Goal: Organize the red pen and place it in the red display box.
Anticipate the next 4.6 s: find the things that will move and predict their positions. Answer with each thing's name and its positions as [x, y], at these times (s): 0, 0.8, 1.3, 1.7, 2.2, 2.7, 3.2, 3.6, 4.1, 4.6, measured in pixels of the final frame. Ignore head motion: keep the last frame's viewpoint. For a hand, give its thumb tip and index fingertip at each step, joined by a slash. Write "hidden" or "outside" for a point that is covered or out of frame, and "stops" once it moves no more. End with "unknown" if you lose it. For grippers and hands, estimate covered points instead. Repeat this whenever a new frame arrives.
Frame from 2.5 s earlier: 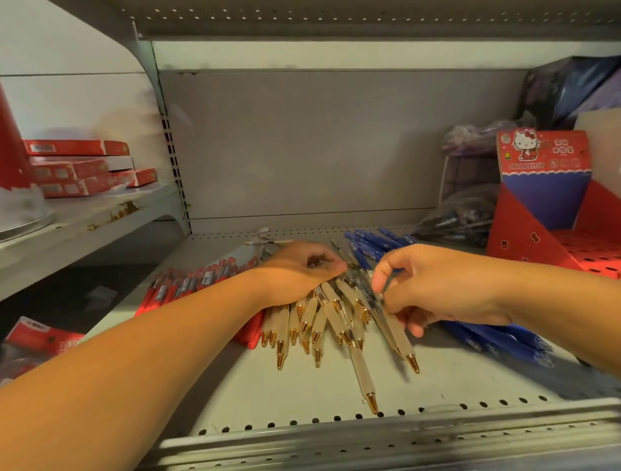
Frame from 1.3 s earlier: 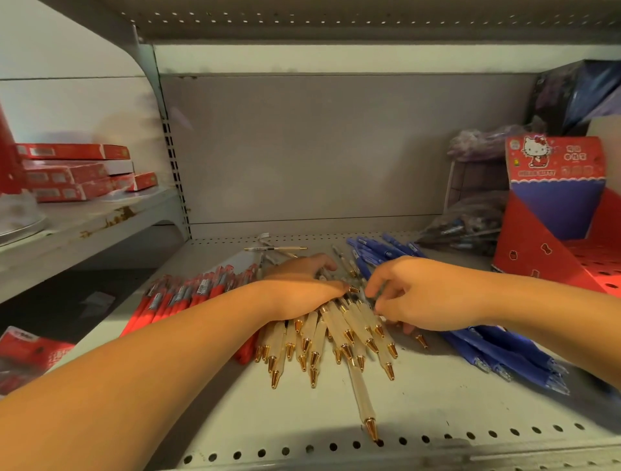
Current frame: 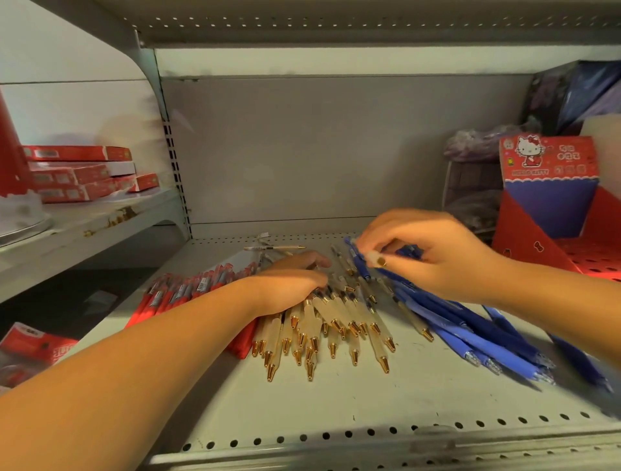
pile of beige gold-tipped pens: [315, 325] [320, 324] [318, 327] [319, 328] [323, 330] [327, 332] [324, 329] [333, 318] [330, 322] [329, 321]
small bunch of beige pens: [277, 251] [277, 251] [277, 251] [277, 251] [277, 251] [277, 251] [277, 251] [272, 249] [278, 259] [301, 227]
left hand: [325, 276]/[334, 260] [358, 276]/[335, 261] [352, 275]/[334, 270] [356, 275]/[342, 271] [351, 274]/[341, 254] [342, 282]/[327, 261] [335, 277]/[319, 253] [330, 284]/[310, 263] [323, 283]/[305, 264] [322, 282]/[306, 265]
right hand: [371, 257]/[355, 249] [391, 295]/[413, 293] [376, 291]/[387, 294] [381, 284]/[392, 298] [361, 262]/[371, 271] [331, 264]/[337, 265] [321, 237]/[324, 244] [249, 257]/[271, 250] [269, 260]/[274, 259] [287, 212]/[295, 209]

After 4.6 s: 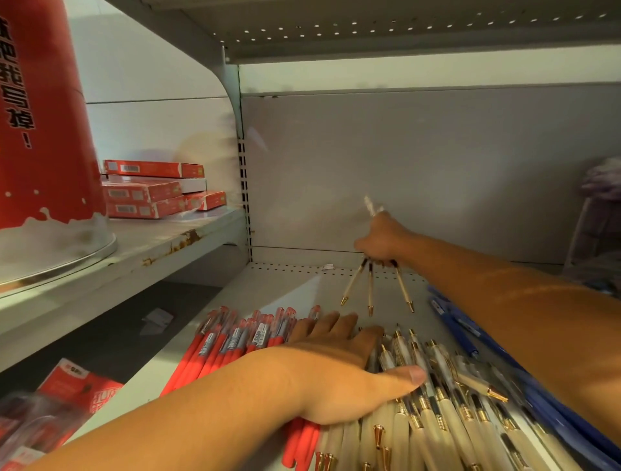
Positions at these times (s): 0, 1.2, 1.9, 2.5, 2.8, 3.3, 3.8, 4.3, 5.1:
pile of beige gold-tipped pens: [422, 422] [407, 441] [399, 432] [404, 433] [400, 429] [414, 445] [415, 440] [407, 439] [407, 431]
small bunch of beige pens: [376, 267] [504, 399] [566, 454] [581, 444] [535, 429] [430, 330] hidden hidden hidden
left hand: [421, 370]/[387, 325] [408, 376]/[387, 363] [412, 343]/[379, 354] [379, 322]/[380, 322] [405, 315]/[371, 330] [433, 334]/[425, 336] [411, 388]/[385, 366] [393, 318]/[368, 350] [433, 364]/[378, 358]
right hand: [360, 246]/[370, 243] [414, 316]/[413, 322] [434, 356]/[428, 388] [412, 369]/[425, 339] [402, 345]/[405, 359] [418, 232]/[411, 248] [407, 313]/[416, 319] [404, 358]/[413, 354] [462, 387]/[456, 370]

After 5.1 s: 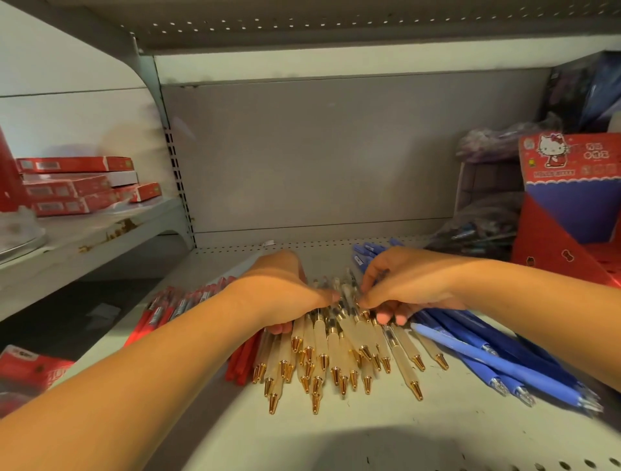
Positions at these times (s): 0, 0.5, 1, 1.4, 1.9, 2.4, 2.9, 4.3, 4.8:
pile of beige gold-tipped pens: [325, 345] [324, 346] [322, 347] [323, 343] [311, 345] [303, 337] [327, 334] [327, 337] [326, 340]
beige gold-tipped pen: hidden hidden hidden hidden hidden hidden hidden [408, 306] [318, 298]
left hand: [341, 294]/[303, 300] [345, 295]/[303, 291] [322, 284]/[296, 296] [345, 254]/[339, 257] [347, 255]/[335, 277] [345, 256]/[339, 279] [360, 264]/[347, 272] [352, 293]/[346, 274] [351, 259]/[350, 255]
right hand: [362, 307]/[360, 297] [362, 308]/[350, 301] [384, 344]/[378, 340] [400, 383]/[359, 309] [326, 435]/[320, 288] [304, 376]/[311, 290] [372, 300]/[369, 288] [392, 267]/[391, 274] [339, 276]/[334, 267]

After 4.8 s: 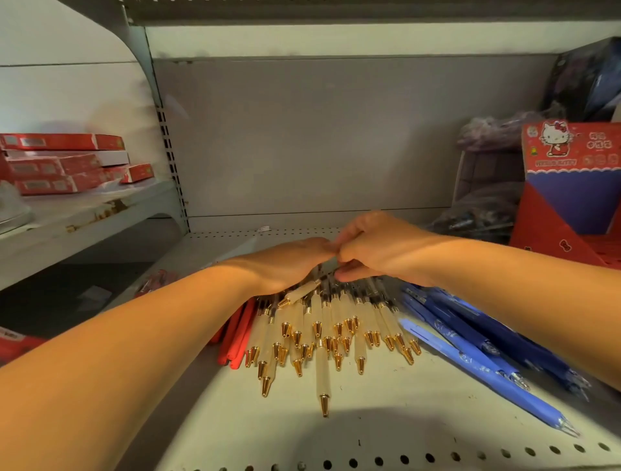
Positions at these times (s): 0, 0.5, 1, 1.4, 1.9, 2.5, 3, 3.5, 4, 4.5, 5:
pile of beige gold-tipped pens: [320, 325] [303, 329] [303, 323] [315, 320] [313, 325] [314, 321] [332, 325] [337, 327] [297, 285] stops
beige gold-tipped pen: [312, 284] [315, 297] hidden hidden hidden hidden hidden hidden hidden hidden hidden
pile of blue pens: [480, 352] [480, 352] [480, 352] [480, 352] [480, 352] [480, 352] [486, 351] [464, 339] [458, 330] [442, 338] [458, 343]
blue pen: [526, 331] [526, 331] [526, 331] [526, 331] [526, 331] [526, 331] [526, 331] [526, 331] [526, 331] [527, 348] [500, 340]
blue pen: outside outside outside outside outside outside outside outside outside outside [539, 346]
left hand: [347, 245]/[347, 241] [326, 264]/[325, 262] [326, 262]/[324, 260] [348, 260]/[338, 252] [371, 275]/[348, 272] [374, 271]/[351, 259] [411, 290]/[383, 277] [402, 298]/[392, 284] [439, 289]/[427, 294] [491, 313]/[462, 291] [523, 332]/[483, 310]
right hand: [334, 262]/[330, 253] [317, 426]/[314, 248] [309, 391]/[309, 248] [385, 281]/[384, 277] [370, 298]/[365, 290] [377, 279]/[373, 278] [430, 343]/[429, 290] [409, 304]/[424, 280] [467, 283]/[471, 286] [503, 329]/[523, 322] [464, 304]/[470, 300]

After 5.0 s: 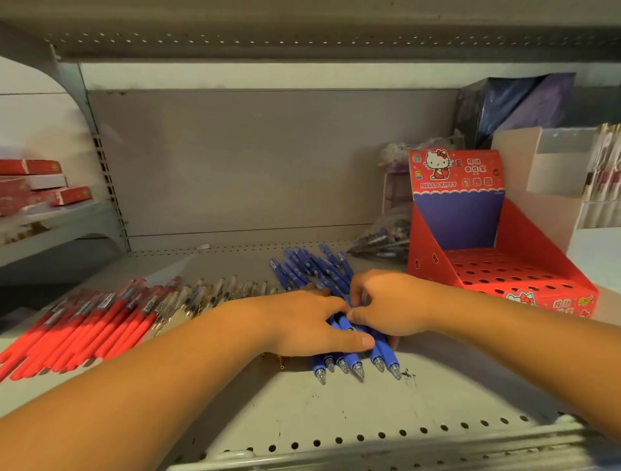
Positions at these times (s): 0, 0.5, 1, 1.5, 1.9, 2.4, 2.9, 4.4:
pile of blue pens: [344, 350] [355, 342] [340, 335] [334, 337] [334, 337] [334, 337] [334, 337] [329, 346]
bunch of blue pens: [301, 271] [301, 271] [301, 271] [304, 271] [305, 275] [297, 264] [329, 292] [331, 323]
left hand: [374, 336]/[363, 318] [372, 390]/[357, 305] [355, 375]/[356, 317] [290, 293]/[265, 267] [284, 293]/[262, 285] [283, 282]/[265, 271] [309, 297]/[299, 296] [324, 305]/[298, 304]
right hand: [345, 313]/[355, 309] [371, 394]/[352, 341] [346, 359]/[343, 333] [311, 258]/[327, 255] [267, 280]/[284, 267] [265, 258]/[262, 237] [307, 287]/[301, 289] [326, 314]/[322, 306]

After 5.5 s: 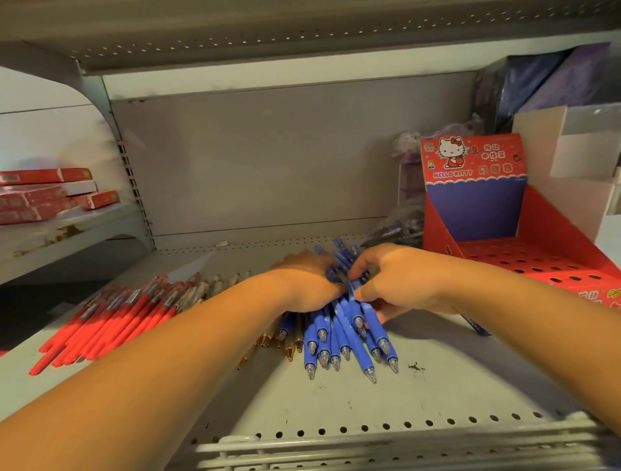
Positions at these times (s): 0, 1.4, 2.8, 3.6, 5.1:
pile of blue pens: [342, 332] [337, 331] [358, 338] [338, 329] [330, 333]
bunch of blue pens: [342, 255] [342, 255] [349, 246] [373, 272] [373, 301]
left hand: [348, 281]/[338, 273] [353, 283]/[337, 278] [377, 304]/[354, 275] [357, 272]/[343, 269] [343, 290]/[332, 288]
right hand: [357, 291]/[348, 277] [342, 353]/[358, 329] [330, 231]/[332, 231] [344, 244]/[345, 245] [357, 273]/[350, 279]

